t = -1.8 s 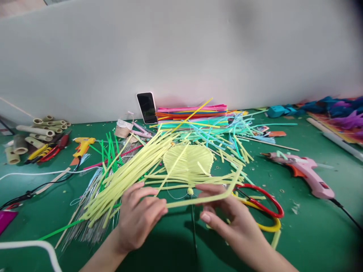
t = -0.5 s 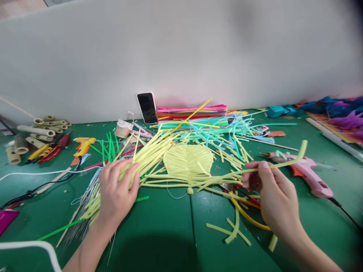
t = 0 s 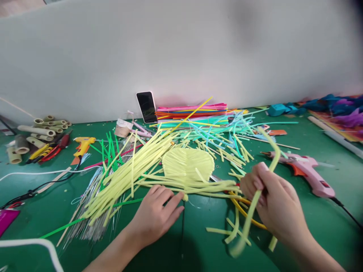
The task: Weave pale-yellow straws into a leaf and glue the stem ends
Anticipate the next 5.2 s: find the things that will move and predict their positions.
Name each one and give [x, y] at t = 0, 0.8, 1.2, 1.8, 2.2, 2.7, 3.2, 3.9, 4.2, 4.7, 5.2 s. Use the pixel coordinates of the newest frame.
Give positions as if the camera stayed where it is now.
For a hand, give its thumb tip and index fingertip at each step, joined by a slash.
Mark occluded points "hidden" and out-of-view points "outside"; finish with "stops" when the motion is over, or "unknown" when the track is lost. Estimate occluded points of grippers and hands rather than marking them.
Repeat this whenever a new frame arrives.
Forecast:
wire leaf frame with woven pale-yellow straws: [186, 187] [184, 187] [183, 188] [182, 188] [181, 188] stops
bent pale-yellow straw: [258, 193] [231, 201] [229, 203] [237, 189] [245, 176] [241, 185] [225, 196] [210, 190] [198, 190] [190, 194] [188, 200]
left hand: [181, 207]/[185, 196] [181, 208]/[184, 199] [183, 211]/[186, 200] [179, 207]/[184, 198] [171, 196]/[175, 194] [170, 195]/[174, 193] [168, 192]/[169, 195] [153, 182]/[155, 178] [150, 185]/[151, 180] [155, 183]/[164, 175] [167, 200]/[174, 199]
right hand: [258, 163]/[259, 189] [223, 179]/[226, 206] [223, 178]/[226, 204] [238, 172]/[231, 189] [237, 172]/[231, 179] [221, 184]/[216, 186] [210, 194]/[204, 192] [214, 191]/[216, 193] [210, 195]/[206, 193] [207, 195]/[201, 197] [199, 204]/[195, 209]

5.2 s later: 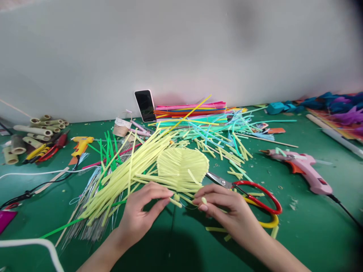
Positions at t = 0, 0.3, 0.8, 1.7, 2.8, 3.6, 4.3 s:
wire leaf frame with woven pale-yellow straws: [178, 187] [178, 187] [178, 187] [178, 188] [179, 176] [174, 184] [178, 184]
bent pale-yellow straw: [187, 199] [181, 205] [181, 214] [178, 189] [179, 179] hidden hidden
left hand: [166, 199]/[173, 198] [169, 214]/[176, 207] [175, 222]/[188, 219] [141, 177]/[142, 175] [138, 177]/[137, 182] [135, 171]/[137, 168] [138, 173]/[136, 173]
right hand: [198, 203]/[194, 208] [187, 211]/[191, 213] [183, 221]/[184, 226] [215, 180]/[215, 185] [222, 174]/[224, 183] [199, 198]/[194, 190] [203, 191]/[197, 188]

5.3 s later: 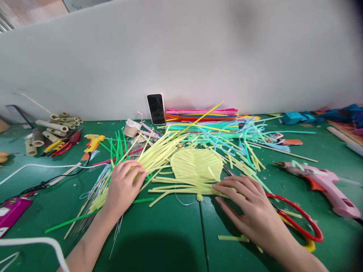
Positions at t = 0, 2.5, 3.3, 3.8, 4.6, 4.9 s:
wire leaf frame with woven pale-yellow straws: [198, 189] [185, 196] [175, 193] [176, 192] [187, 195] [188, 195]
long pale-yellow straw: hidden [282, 203] [255, 201] [245, 197] stops
left hand: [146, 173]/[145, 174] [187, 212]/[181, 205] [170, 196]/[172, 199] [173, 200]/[173, 203] [187, 209]/[187, 213] [189, 209]/[187, 213]
right hand: [221, 199]/[214, 187] [276, 175]/[275, 199] [253, 177]/[253, 199] [244, 179]/[251, 196] [194, 206]/[190, 206] [197, 203]/[193, 203]

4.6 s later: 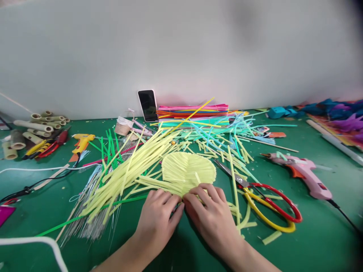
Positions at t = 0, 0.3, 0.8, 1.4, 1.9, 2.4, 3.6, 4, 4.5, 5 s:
long pale-yellow straw: [235, 189] [235, 189] [235, 189] [235, 189] [235, 189] [240, 199] [275, 185] [263, 179] [251, 200] [250, 201]
left hand: [182, 203]/[182, 207] [183, 203]/[182, 207] [179, 201]/[183, 193] [189, 211]/[186, 187] [186, 218]/[185, 188] [174, 207]/[183, 191] [170, 203]/[174, 210] [171, 200]/[177, 199] [171, 199]/[176, 195] [172, 199]/[176, 199]
right hand: [188, 200]/[184, 200] [190, 197]/[187, 197] [193, 199]/[187, 196] [193, 196]/[188, 193] [197, 210]/[186, 193] [225, 181]/[221, 174] [276, 166]/[275, 175] [247, 182]/[249, 182] [244, 194]/[249, 200] [249, 195]/[247, 188]

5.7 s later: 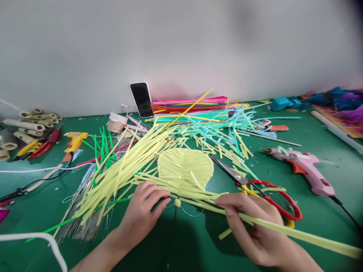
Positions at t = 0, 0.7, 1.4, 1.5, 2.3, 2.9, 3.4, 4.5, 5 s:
long pale-yellow straw: [238, 215] [212, 203] [186, 199] [186, 200] [179, 208] [178, 212] [181, 217] [179, 197] [183, 198]
left hand: [167, 199]/[171, 197] [158, 191]/[158, 195] [147, 183]/[149, 178] [150, 185]/[154, 181] [172, 216]/[176, 202] [173, 228]/[180, 235] [174, 226]/[176, 231] [154, 198]/[159, 203] [176, 204]/[182, 204]
right hand: [227, 210]/[217, 205] [209, 204]/[202, 194] [207, 208]/[207, 210] [206, 208]/[205, 210] [190, 225]/[180, 221] [185, 231]/[175, 226] [186, 241]/[177, 240] [211, 189]/[215, 195] [207, 191]/[207, 190]

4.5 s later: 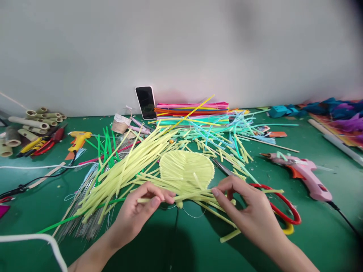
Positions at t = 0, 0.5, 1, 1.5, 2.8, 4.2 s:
left hand: [158, 196]/[162, 202] [179, 204]/[184, 204] [181, 205]/[184, 205] [165, 199]/[168, 197] [146, 176]/[147, 174] [152, 184]/[157, 179]
right hand: [213, 190]/[217, 196] [209, 191]/[209, 190] [196, 204]/[188, 203] [207, 196]/[204, 201] [213, 194]/[212, 198] [199, 194]/[197, 194]

